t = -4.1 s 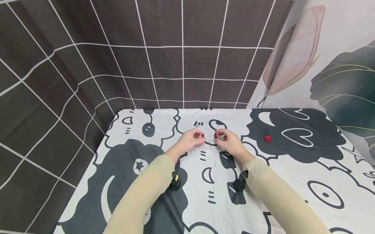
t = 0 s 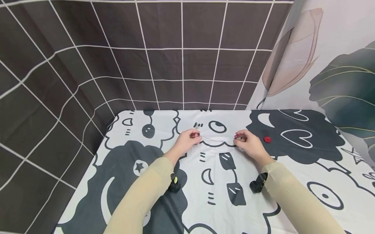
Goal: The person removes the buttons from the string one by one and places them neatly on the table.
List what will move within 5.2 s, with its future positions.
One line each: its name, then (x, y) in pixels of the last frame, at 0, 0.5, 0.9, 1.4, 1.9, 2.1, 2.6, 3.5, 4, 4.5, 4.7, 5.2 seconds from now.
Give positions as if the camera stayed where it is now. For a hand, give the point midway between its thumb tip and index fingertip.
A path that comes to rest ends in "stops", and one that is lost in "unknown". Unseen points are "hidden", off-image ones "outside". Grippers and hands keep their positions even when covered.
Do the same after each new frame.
dark red button: (237, 136) (241, 136) (243, 137) (246, 136) (253, 137) (257, 138) stops
right hand: (239, 138) (243, 137) (247, 138) (249, 138) (255, 137) (257, 138) (263, 140) (264, 140) (263, 140) (260, 138) (256, 137) (244, 138)

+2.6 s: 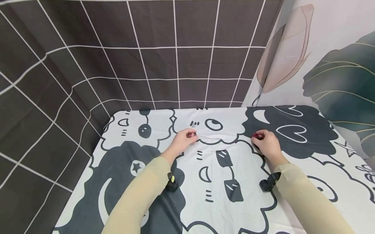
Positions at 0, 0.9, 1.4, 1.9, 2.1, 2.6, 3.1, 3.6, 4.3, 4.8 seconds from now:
right hand: (259, 136) (260, 137) (259, 136) (256, 134) (252, 134) (240, 135) (227, 137) (220, 139) (210, 139) (206, 139)

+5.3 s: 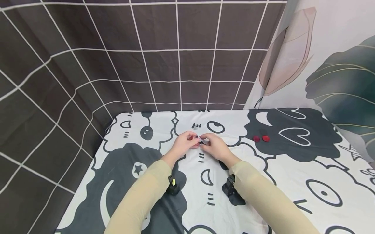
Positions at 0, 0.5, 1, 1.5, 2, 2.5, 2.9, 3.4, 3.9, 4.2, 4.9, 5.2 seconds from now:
dark navy button: hidden (199, 137) (200, 138) (204, 139) (208, 139) (212, 139) (216, 138) (222, 138) (228, 137) (231, 137) (236, 137) (240, 136)
right hand: (202, 141) (201, 141) (201, 141) (205, 141) (210, 141) (214, 140) (218, 139) (225, 138) (230, 138) (233, 138) (239, 137) (243, 137)

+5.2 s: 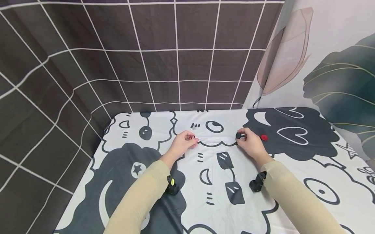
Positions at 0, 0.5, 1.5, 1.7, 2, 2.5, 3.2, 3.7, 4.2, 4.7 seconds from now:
dark navy button: (238, 135) (241, 135) (247, 137) stops
right hand: (241, 136) (245, 136) (251, 138) (251, 139) (252, 140) (252, 140) (250, 138) (244, 138) (235, 138) (226, 139)

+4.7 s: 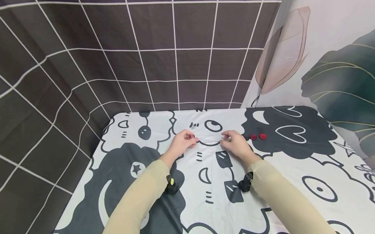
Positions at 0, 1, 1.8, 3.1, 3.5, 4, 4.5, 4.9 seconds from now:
maroon button: hidden hidden hidden (198, 138) (198, 138) (202, 138) (204, 138) (206, 138)
right hand: (224, 138) (211, 139) (203, 139) (198, 141) (199, 141) (204, 140) (206, 139) (207, 138)

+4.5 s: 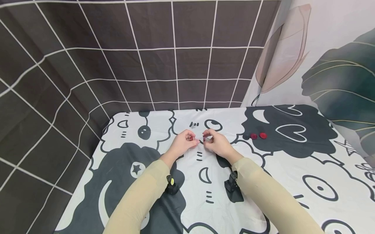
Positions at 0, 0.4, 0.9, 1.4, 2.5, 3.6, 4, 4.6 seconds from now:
maroon button: (204, 138) (206, 138) (207, 138) (210, 137) (215, 137) (220, 137) (223, 137) (227, 136)
right hand: (206, 139) (207, 138) (209, 138) (211, 138) (217, 137) (222, 137) (225, 137) (230, 136)

